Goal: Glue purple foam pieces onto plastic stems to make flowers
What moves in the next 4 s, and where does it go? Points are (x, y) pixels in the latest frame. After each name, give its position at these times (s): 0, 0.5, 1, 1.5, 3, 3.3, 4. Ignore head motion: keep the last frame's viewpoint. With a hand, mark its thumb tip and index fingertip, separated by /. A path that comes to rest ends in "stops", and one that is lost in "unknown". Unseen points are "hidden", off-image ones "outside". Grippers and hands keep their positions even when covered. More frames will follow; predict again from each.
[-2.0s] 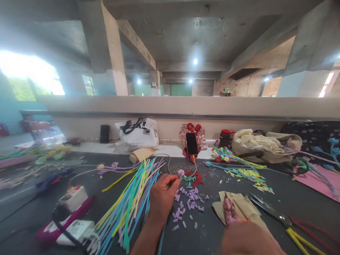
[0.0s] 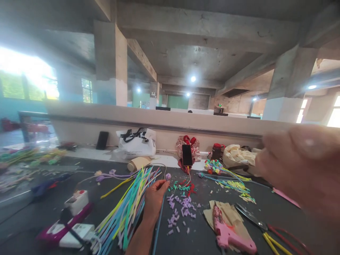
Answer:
blue stem with purple flower head: (163, 198) (164, 202) (172, 203) (163, 200) (174, 197) (173, 196) (171, 199)
left hand: (169, 182)/(169, 183) (172, 184)/(171, 184) (176, 185)/(176, 190) (172, 182)/(170, 188) (180, 187)/(176, 191) (178, 187)/(176, 192) (176, 185)/(174, 192)

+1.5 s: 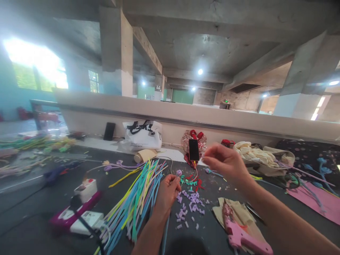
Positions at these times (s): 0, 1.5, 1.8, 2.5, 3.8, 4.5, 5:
blue stem with purple flower head: (173, 194) (183, 192) (183, 191) (181, 194) (181, 193) (180, 193) (182, 195)
left hand: (182, 176)/(179, 182) (190, 182)/(185, 186) (188, 182)/(185, 187) (186, 180)/(183, 187) (185, 179)/(183, 186) (185, 179)/(182, 185) (186, 180)/(184, 187)

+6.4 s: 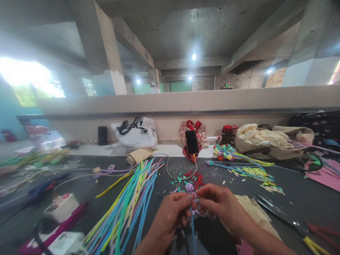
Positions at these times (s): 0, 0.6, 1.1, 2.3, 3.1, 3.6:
blue stem with purple flower head: (191, 211) (190, 212) (192, 214) (198, 220) (217, 223) (190, 202)
pink hot glue gun: (244, 248) (244, 248) (244, 248) (249, 239) (330, 212) (237, 181)
small teal foam piece: (197, 200) (197, 201) (197, 201) (205, 204) hidden hidden
left hand: (194, 195)/(194, 207) (193, 195)/(192, 206) (197, 199)/(194, 209) (205, 203)/(202, 212) (225, 206)/(220, 212) (192, 186)/(196, 198)
right hand: (200, 202)/(196, 199) (204, 189)/(202, 193) (199, 201)/(199, 207) (266, 248)/(260, 240) (315, 213)/(292, 203) (236, 186)/(225, 193)

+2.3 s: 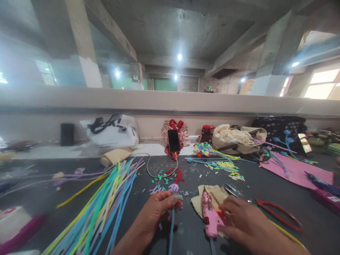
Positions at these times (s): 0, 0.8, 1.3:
blue stem with purple flower head: (173, 212) (191, 213) (167, 197)
pink hot glue gun: (214, 220) (263, 188) (205, 173)
left hand: (180, 196)/(178, 204) (199, 197)/(195, 202) (170, 182)/(173, 193)
right hand: (227, 224)/(223, 219) (257, 191)/(245, 187) (205, 177)/(198, 185)

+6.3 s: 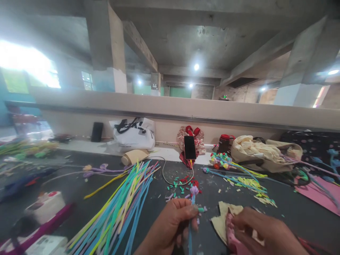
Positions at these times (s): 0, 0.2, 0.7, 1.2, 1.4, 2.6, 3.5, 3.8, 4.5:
blue stem with purple flower head: (191, 214) (194, 216) (196, 213) (195, 214) (196, 216) (199, 231) (198, 226) (196, 217) (200, 212)
small teal foam piece: (201, 210) (200, 208) (205, 215) (202, 208) (203, 209) (207, 214) (206, 210) (200, 198) hidden
left hand: (199, 208)/(195, 223) (202, 211)/(197, 223) (205, 210)/(202, 224) (201, 204)/(198, 225) (202, 207)/(199, 227) (206, 223)/(210, 241) (203, 218)/(207, 234) (200, 206)/(204, 220) unknown
right hand: (239, 231)/(236, 237) (207, 220)/(204, 221) (206, 219)/(207, 220) (207, 211)/(204, 210) (206, 213)/(206, 217) (212, 212)/(211, 217) (215, 209)/(208, 210) (222, 197)/(214, 189) (199, 230)/(203, 245)

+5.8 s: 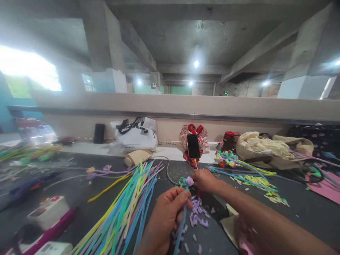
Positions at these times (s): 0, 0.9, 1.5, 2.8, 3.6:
blue stem with purple flower head: (185, 208) (186, 207) (187, 208) (204, 221) (207, 222)
small teal foam piece: hidden hidden hidden (206, 207) (212, 213)
left hand: (190, 190)/(189, 204) (190, 190)/(190, 202) (191, 191)/(191, 205) (209, 207)/(208, 225) (213, 209)/(213, 228)
right hand: (193, 184)/(192, 179) (194, 182)/(194, 178) (192, 183)/(192, 180) (210, 213)/(209, 217) (213, 207)/(214, 216)

